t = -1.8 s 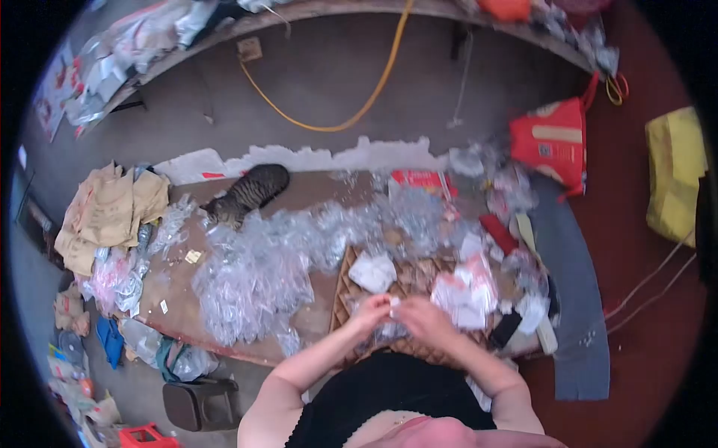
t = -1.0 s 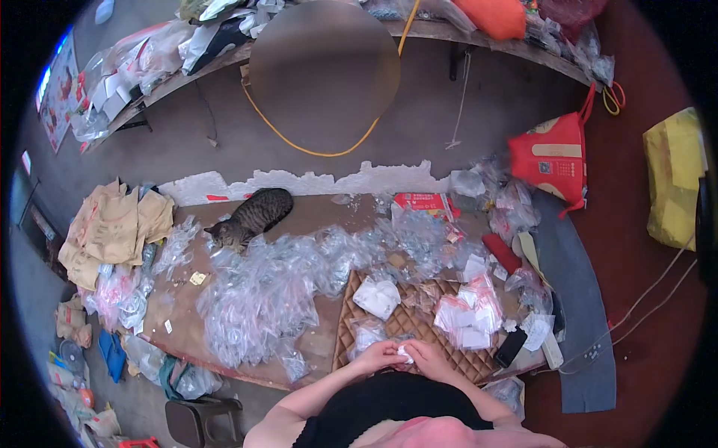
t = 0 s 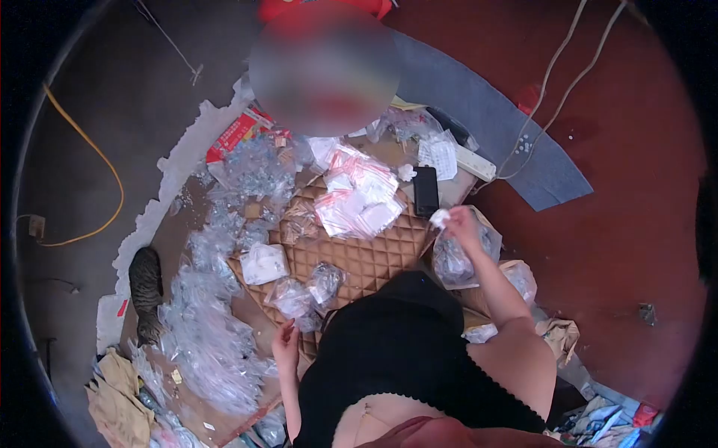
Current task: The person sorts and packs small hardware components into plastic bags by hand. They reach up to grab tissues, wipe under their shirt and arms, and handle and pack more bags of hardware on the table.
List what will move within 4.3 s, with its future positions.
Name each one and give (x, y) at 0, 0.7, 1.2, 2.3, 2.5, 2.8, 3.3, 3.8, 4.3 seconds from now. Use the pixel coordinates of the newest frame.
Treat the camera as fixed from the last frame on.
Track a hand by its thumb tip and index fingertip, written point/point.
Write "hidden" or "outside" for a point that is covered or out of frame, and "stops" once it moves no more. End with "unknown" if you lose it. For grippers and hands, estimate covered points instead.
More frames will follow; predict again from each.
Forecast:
crumpled white tissue: (440, 218) (456, 179) (467, 147) stops
clear bags of packed hardware: (293, 300) (293, 300) (293, 300) (296, 301) (298, 301) (299, 307) (310, 302) stops
clear bag of dark hardware: (325, 282) (325, 282) (325, 282) (320, 284) (318, 291) (324, 296) stops
left hand: (297, 329)/(292, 320) (311, 335)/(305, 330) (308, 329)/(302, 324) (302, 307)/(277, 303) (299, 309)/(290, 306) (290, 311)/(286, 309) (281, 326)/(267, 323) (287, 326)/(271, 323) (286, 318)/(271, 313)
right hand: (444, 220)/(447, 212) (459, 180)/(462, 174) (470, 151)/(473, 145) (329, 280)/(312, 267) (320, 290)/(304, 275) (313, 289)/(315, 279) (268, 268)/(249, 255) unknown

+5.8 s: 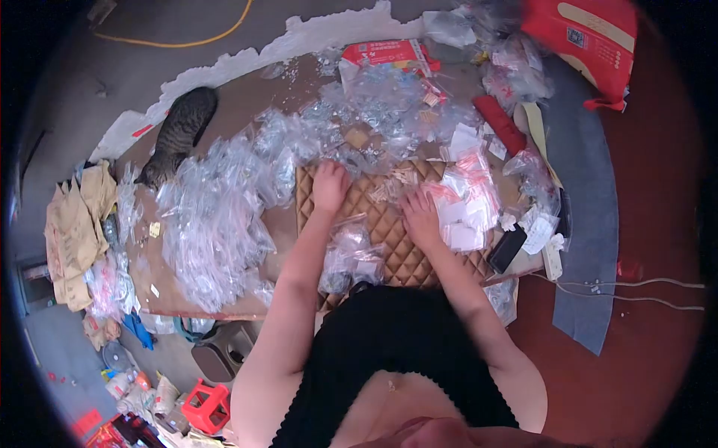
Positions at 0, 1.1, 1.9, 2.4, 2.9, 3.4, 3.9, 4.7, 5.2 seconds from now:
small hardware packets with label: hidden (345, 215) (363, 235) (346, 250) (352, 273) (407, 262) (374, 250) hidden hidden
clear zip bag of hardware: hidden hidden hidden hidden hidden (243, 275) (349, 249) (361, 253) (356, 250)
left hand: (347, 176)/(344, 169) (344, 221)/(345, 215) (369, 253)/(375, 246) (329, 257)/(335, 254) (343, 280)/(339, 269) (249, 294)/(246, 288) (328, 300)/(326, 295) (337, 306)/(345, 297) (328, 290)/(332, 280)
right hand: (404, 214)/(403, 196) (437, 127)/(441, 130) (452, 243)/(453, 236) (464, 242)/(462, 236) (358, 278)/(357, 257) (416, 263)/(416, 249) (379, 254)/(384, 231) (356, 288)/(341, 279) (357, 287)/(350, 284)

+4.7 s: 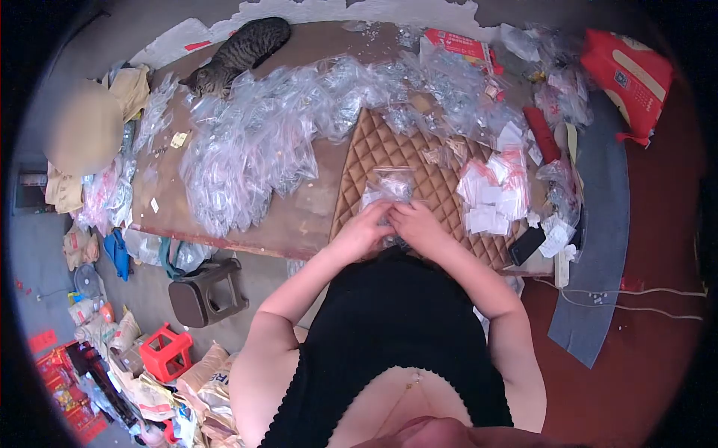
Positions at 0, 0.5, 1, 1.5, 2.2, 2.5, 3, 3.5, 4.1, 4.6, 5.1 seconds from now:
small hardware packets with label: hidden hidden hidden hidden (442, 152) (410, 160) (413, 151) (424, 174) (414, 186) (435, 210) (438, 213)
left hand: (381, 238)/(394, 229) (375, 220)/(384, 209) (405, 209)/(400, 196) (376, 202)/(373, 197) (384, 212)/(385, 204) (408, 157)/(409, 143) (408, 154)/(413, 145) (419, 172)/(423, 164) (411, 183)/(414, 177) (430, 214)/(434, 207) (314, 161)/(316, 153)
right hand: (401, 228)/(388, 214) (412, 219)/(407, 214) (416, 202)/(418, 195) (424, 204)/(429, 200) (443, 175)/(444, 162) (418, 173)/(416, 162) (429, 139)/(428, 136) (476, 139)/(476, 139) (470, 240)/(473, 235) (455, 220)/(452, 218) (450, 211)/(448, 202)

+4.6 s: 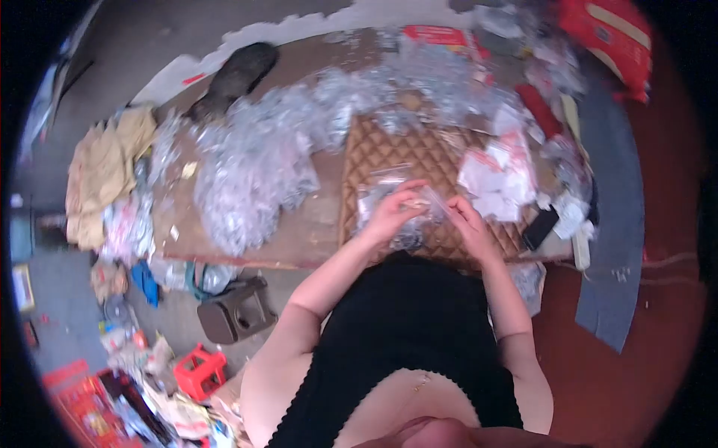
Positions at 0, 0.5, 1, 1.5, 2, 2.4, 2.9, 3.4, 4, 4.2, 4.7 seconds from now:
small hardware packets with label: (426, 204) (436, 207) (451, 208) (426, 203) (414, 200) (379, 212) hidden hidden hidden hidden hidden
clear zip bag of hardware: hidden (300, 158) (358, 194) (396, 237) (403, 231) (389, 220) (391, 216) (387, 213) (393, 218) (390, 214) (382, 175)
left hand: (422, 208)/(426, 201) (311, 173)/(313, 166) (329, 207)/(327, 201) (382, 246)/(378, 241) (393, 256)/(396, 251) (372, 236)/(384, 228) (376, 238)/(386, 232) (367, 218)/(367, 200) (385, 211)/(385, 201) (373, 202)/(372, 197) (353, 186)/(354, 181)
right hand: (447, 212)/(445, 209) (447, 204)/(444, 194) (461, 205)/(458, 193) (436, 195)/(433, 183) (429, 196)/(423, 183) (385, 210)/(378, 202) (395, 228)/(386, 219) (388, 213)/(387, 208) (397, 206)/(401, 200) (398, 210)/(400, 203) (407, 198)/(408, 191)

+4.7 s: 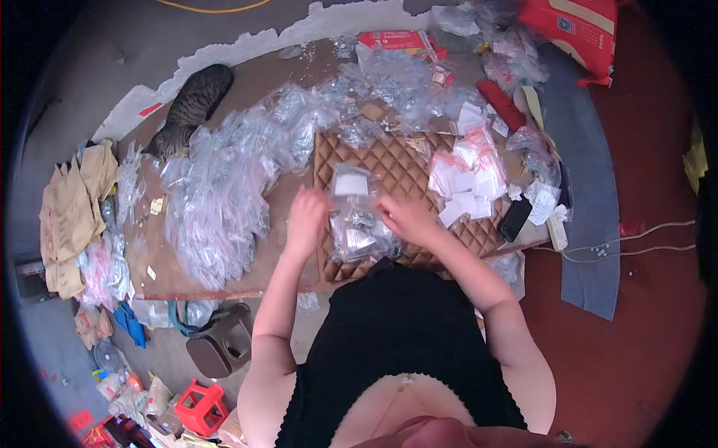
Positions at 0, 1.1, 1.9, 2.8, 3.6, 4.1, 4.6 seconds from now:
small hardware packets with label: hidden (383, 167) (375, 185) (387, 216) (437, 219) (434, 205) (356, 227)
clear zip bag of hardware: hidden hidden hidden hidden (283, 119) (325, 161) (355, 237)
left hand: (328, 209)/(328, 205) (375, 170)/(376, 169) (375, 190)/(373, 176) (386, 215)/(383, 200) (288, 131)/(289, 127) (298, 175)/(309, 165) (352, 251)/(362, 246)
right hand: (383, 214)/(383, 208) (422, 117)/(432, 118) (459, 222)/(465, 209) (399, 220)/(395, 205) (445, 222)/(444, 212) (444, 203)/(441, 195) (360, 224)/(355, 219)

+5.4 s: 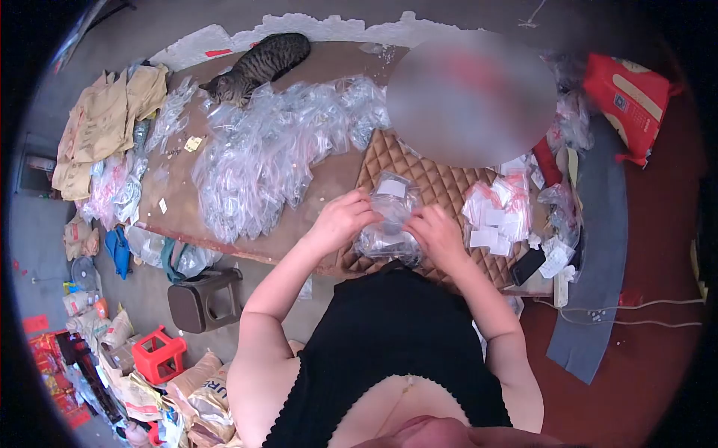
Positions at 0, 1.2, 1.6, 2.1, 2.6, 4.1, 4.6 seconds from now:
small clear hardware packet: hidden hidden hidden hidden (437, 137) (455, 171) (443, 177)
left hand: (367, 223)/(378, 215) (405, 226)/(406, 218) (381, 205)/(381, 199) (383, 236)/(385, 231) (431, 149)/(430, 131) (449, 172)/(456, 167) (434, 176)/(442, 172)
right hand: (412, 230)/(411, 223) (418, 224)/(423, 217) (420, 221)/(424, 214) (433, 233)/(430, 223) (438, 141)/(442, 140) (483, 138)/(481, 139) (493, 137)/(495, 128)

